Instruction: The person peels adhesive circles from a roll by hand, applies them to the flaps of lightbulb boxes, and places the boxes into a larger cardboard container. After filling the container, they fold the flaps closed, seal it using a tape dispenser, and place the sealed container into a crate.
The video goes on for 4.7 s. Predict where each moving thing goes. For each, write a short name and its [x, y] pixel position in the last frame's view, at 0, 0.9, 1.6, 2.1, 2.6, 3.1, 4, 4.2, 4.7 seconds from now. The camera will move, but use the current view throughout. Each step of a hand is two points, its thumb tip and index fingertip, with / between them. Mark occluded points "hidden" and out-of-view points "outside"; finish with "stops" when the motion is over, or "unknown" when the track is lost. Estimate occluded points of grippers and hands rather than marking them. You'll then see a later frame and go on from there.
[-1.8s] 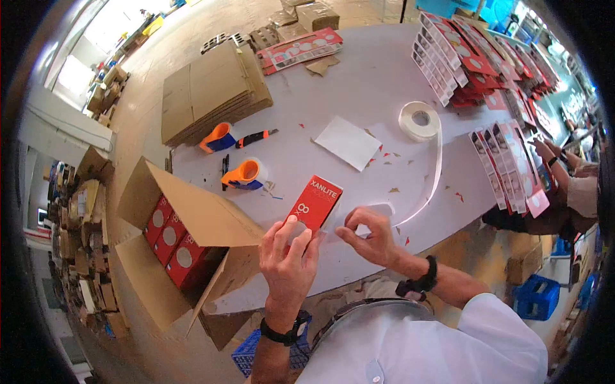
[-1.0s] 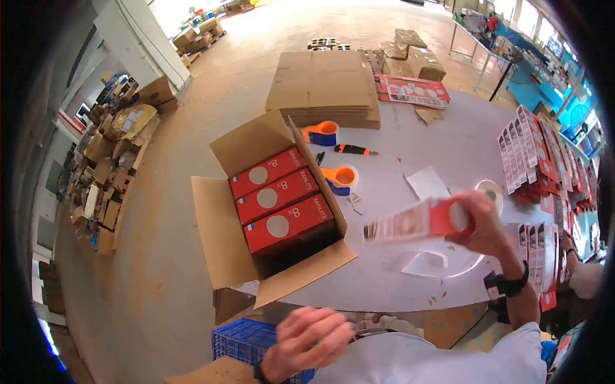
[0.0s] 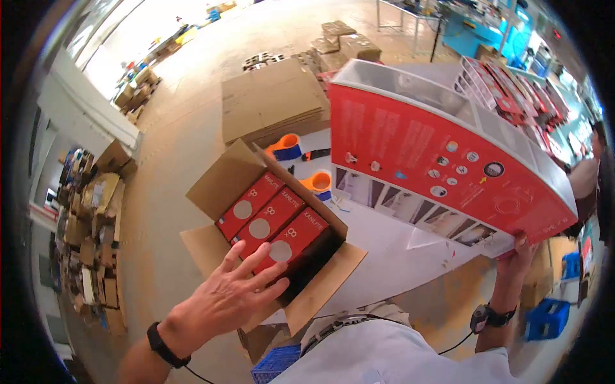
red lightbulb box: [447, 158] [455, 189] [366, 202] [346, 244] [305, 248] [261, 262] [304, 264] [290, 264] [319, 247]
brown cardboard carton: [274, 235] [274, 235] [274, 235] [274, 235] [274, 235] [274, 235] [274, 235] [270, 233] [287, 233]
left hand: [263, 296]/[284, 281] [285, 253]/[300, 246] [242, 283]/[261, 260] [248, 275]/[266, 258] [244, 276]/[259, 255] [251, 275]/[266, 255] [181, 232]/[183, 219] [203, 219]/[209, 206] [235, 251]/[238, 238]
right hand: [520, 239]/[528, 215] [513, 281]/[526, 260] [490, 128]/[464, 73] [382, 135]/[369, 94] [293, 230]/[261, 162] [262, 280]/[219, 239] [303, 283]/[307, 270] [295, 284]/[291, 273] [331, 321]/[349, 248]

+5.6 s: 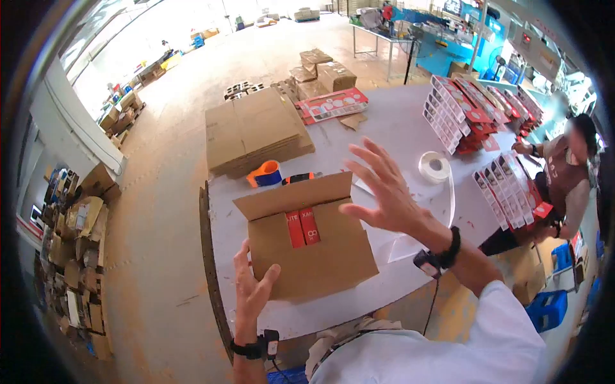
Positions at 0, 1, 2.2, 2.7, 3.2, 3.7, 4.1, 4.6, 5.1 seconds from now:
brown cardboard carton: [309, 245] [281, 275] [303, 260] stops
blue and orange tape dispenser: hidden hidden [320, 218] [278, 250] [291, 241] [298, 236] [297, 239] [294, 240] [279, 246]
left hand: [274, 269]/[249, 242] [237, 276]/[221, 250] [258, 255]/[245, 233] [258, 256]/[243, 232] [246, 250]/[230, 230] [316, 305]/[315, 280] [218, 279]/[208, 267] [251, 240]/[264, 242] [227, 254]/[232, 257]
right hand: [341, 205]/[348, 161] [322, 261]/[327, 233] [345, 241]/[329, 194] [300, 264]/[271, 232] [313, 256]/[290, 223] [322, 256]/[301, 218] [320, 259]/[301, 221] [317, 257]/[292, 223] [303, 267]/[276, 233]

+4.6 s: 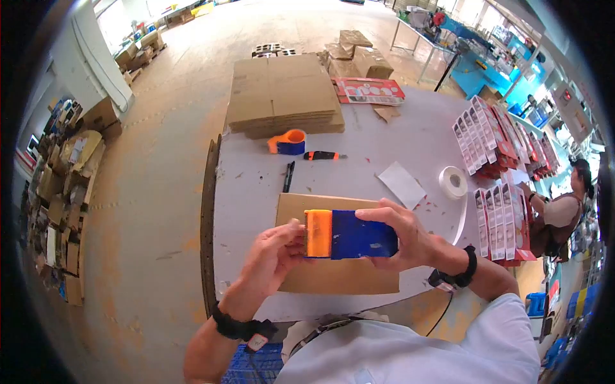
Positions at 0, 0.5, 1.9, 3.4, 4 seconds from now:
brown cardboard carton: [337, 248] [337, 248] [322, 260] [344, 250] [307, 259]
blue and orange tape dispenser: [350, 234] [336, 239] [327, 235] [414, 264] [373, 233]
left hand: [297, 224]/[310, 228] [253, 231]/[259, 235] [301, 273]/[285, 214] [408, 293]/[404, 274] [351, 323]/[347, 312]
right hand: [366, 257]/[358, 216] [353, 265]/[335, 223] [342, 262]/[326, 225] [442, 272]/[430, 249] [387, 240]/[382, 224]

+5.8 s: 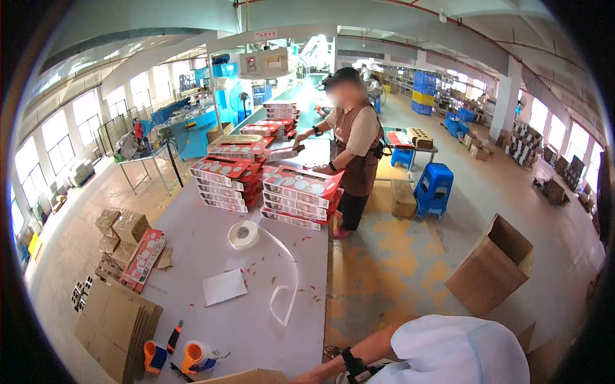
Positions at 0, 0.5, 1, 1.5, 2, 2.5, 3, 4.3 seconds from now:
brown cardboard carton: [245, 378] [245, 378] [245, 378] [245, 378] outside outside hidden hidden

